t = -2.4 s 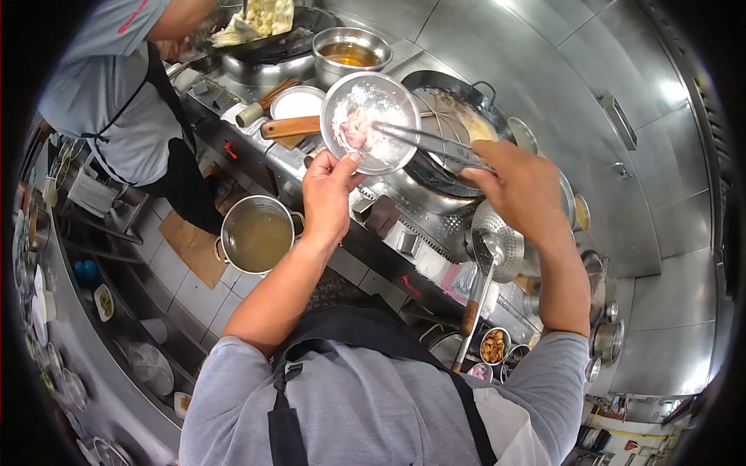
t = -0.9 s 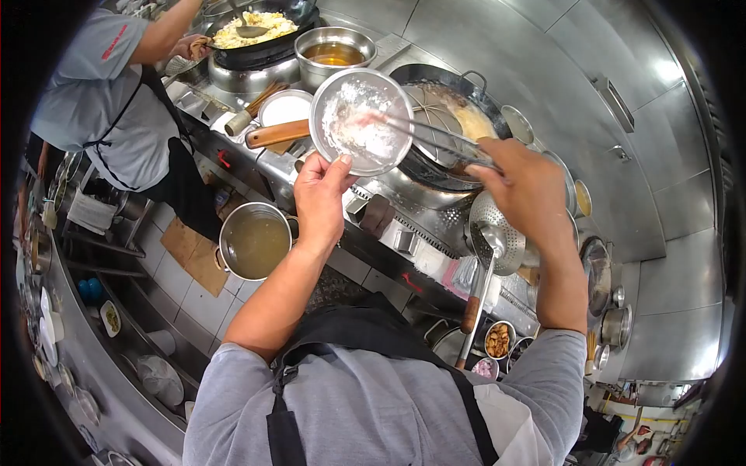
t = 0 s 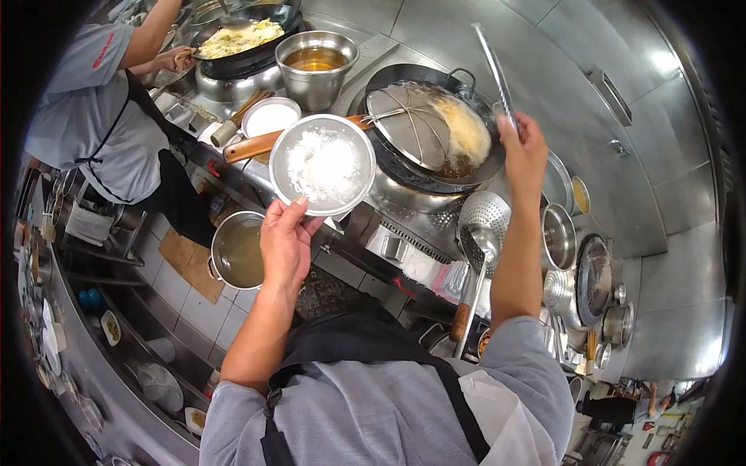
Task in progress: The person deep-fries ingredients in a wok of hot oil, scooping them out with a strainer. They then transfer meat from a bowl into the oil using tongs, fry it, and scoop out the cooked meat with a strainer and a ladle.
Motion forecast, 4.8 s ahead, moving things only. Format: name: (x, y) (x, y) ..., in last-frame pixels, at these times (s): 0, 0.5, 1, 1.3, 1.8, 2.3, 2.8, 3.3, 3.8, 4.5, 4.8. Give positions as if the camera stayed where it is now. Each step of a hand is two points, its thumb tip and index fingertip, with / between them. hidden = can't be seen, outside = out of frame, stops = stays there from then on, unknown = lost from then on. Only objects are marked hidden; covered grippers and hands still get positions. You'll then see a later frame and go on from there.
small steel bowl of white starch: (322, 165) (283, 209) (232, 305) (151, 387) (115, 441) (115, 441) (115, 441) (115, 441) hidden hidden hidden
metal tongs: (497, 79) (382, 251) (287, 293) (264, 317) (247, 307) (266, 295) (283, 284) hidden hidden hidden hidden
steel bowl of red meat: hidden hidden hidden (89, 418) (89, 418) (87, 415) (113, 419) (119, 419) (119, 419) hidden hidden
left hand: (302, 198)/(302, 200) (261, 240)/(264, 236) (219, 339)/(219, 334) (162, 416)/(160, 411) (123, 411)/(122, 408) (90, 398)/(92, 403) (126, 417)/(124, 418) (184, 375)/(170, 367) (225, 375)/(223, 372) (273, 320)/(275, 313) (346, 364)/(349, 353)
right hand: (495, 123)/(507, 117) (375, 294)/(396, 278) (311, 328)/(312, 313) (292, 345)/(292, 331) (268, 335)/(274, 324) (322, 353)/(333, 355) (290, 301)/(299, 308) (279, 238)/(295, 234) (346, 369)/(349, 367) (397, 407)/(399, 410) (408, 384)/(403, 384)

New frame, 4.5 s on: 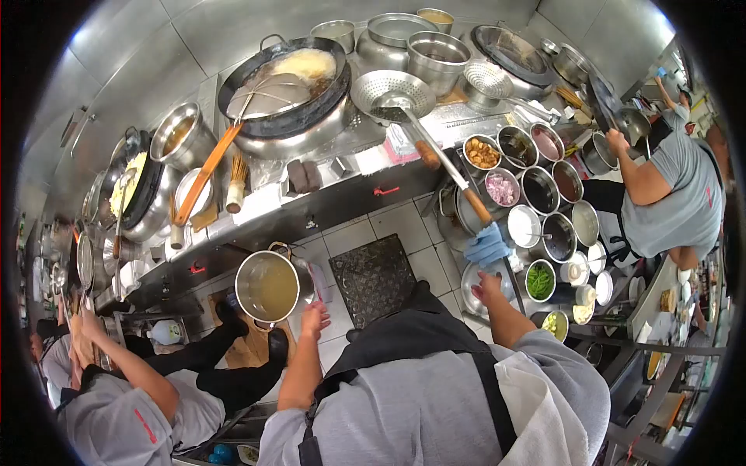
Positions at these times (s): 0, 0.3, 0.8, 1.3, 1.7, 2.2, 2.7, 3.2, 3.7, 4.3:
blue cloth: (487, 245) (487, 245) (484, 244) (470, 246) stops
long steel ladle with wooden grip: (435, 151) (435, 151) (435, 151) (435, 151) (435, 151) (422, 135) (440, 145) (338, 83) (309, 73) (330, 91)
left hand: (324, 304)/(322, 300) (400, 275)/(395, 267) (463, 252)/(457, 249) (428, 250)/(422, 251) (355, 324)/(355, 329) (321, 327)/(322, 328) (316, 324)/(317, 324) (323, 312)/(325, 311) (341, 336)/(342, 337) (320, 312)/(322, 316)
right hand: (476, 271)/(483, 274) (463, 246)/(461, 251) (476, 236)/(473, 246) (464, 238)/(464, 251) (453, 205)/(444, 218) (416, 147)/(418, 146) (458, 181)/(457, 159) (353, 108)/(353, 91) (322, 95)/(321, 81) (339, 116)/(342, 95)

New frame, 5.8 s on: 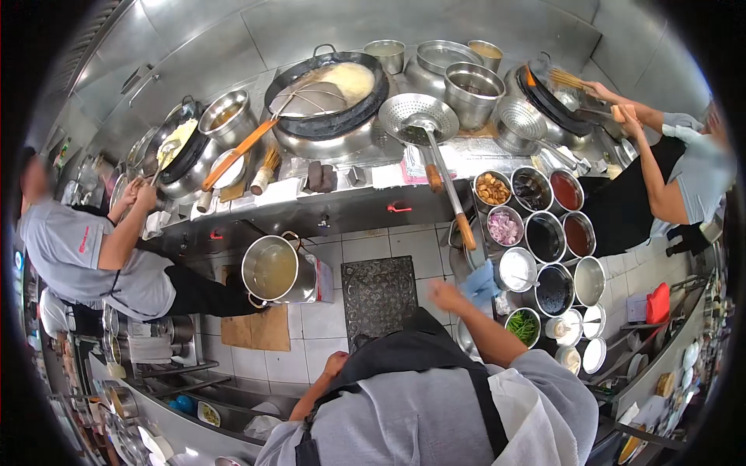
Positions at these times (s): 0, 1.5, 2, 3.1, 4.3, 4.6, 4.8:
left hand: (351, 353)/(350, 352) (325, 375)/(319, 376) (317, 371)/(316, 371) stops
right hand: (429, 299)/(430, 285) (418, 337)/(425, 333) stops

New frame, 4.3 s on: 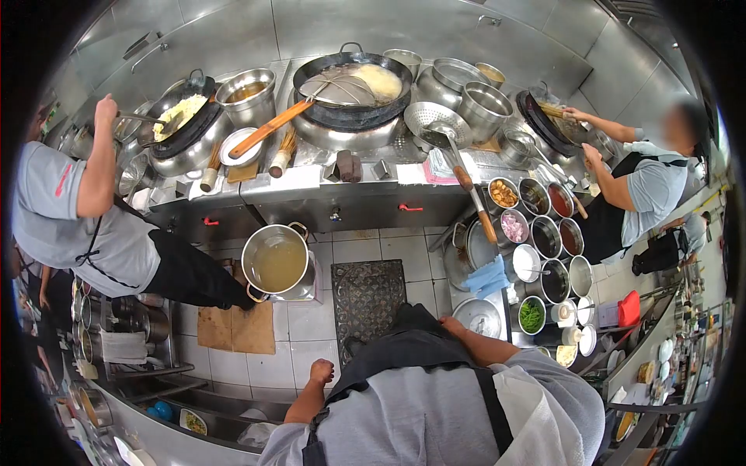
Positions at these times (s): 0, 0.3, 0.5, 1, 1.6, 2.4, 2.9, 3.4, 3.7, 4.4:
long steel ladle with wooden grip: (464, 175) (464, 175) (464, 175) (464, 175) (464, 175) (466, 156) (428, 82) (395, 79) (408, 88) (425, 94)
mesh strainer with wooden handle: (307, 104) (307, 104) (307, 104) (307, 104) (307, 104) (307, 104) (315, 98) (311, 99) (298, 87) (350, 80)
left hand: (336, 366)/(335, 367) (335, 369)/(334, 369) (335, 368)/(334, 367) (332, 359)/(331, 356) (361, 266)/(357, 267) (354, 125)/(353, 116) (291, 121)/(282, 116) (290, 115)/(277, 114) (276, 105)/(266, 97) (351, 111)/(347, 106)
right hand: (432, 329)/(435, 326) (433, 328)/(435, 324) (433, 326)/(434, 323) (435, 316)/(437, 315) (452, 272)/(453, 274) (481, 202)/(484, 199) (456, 112)/(453, 104) (423, 87)/(419, 82) (435, 99)/(432, 92) (461, 109)/(453, 99)

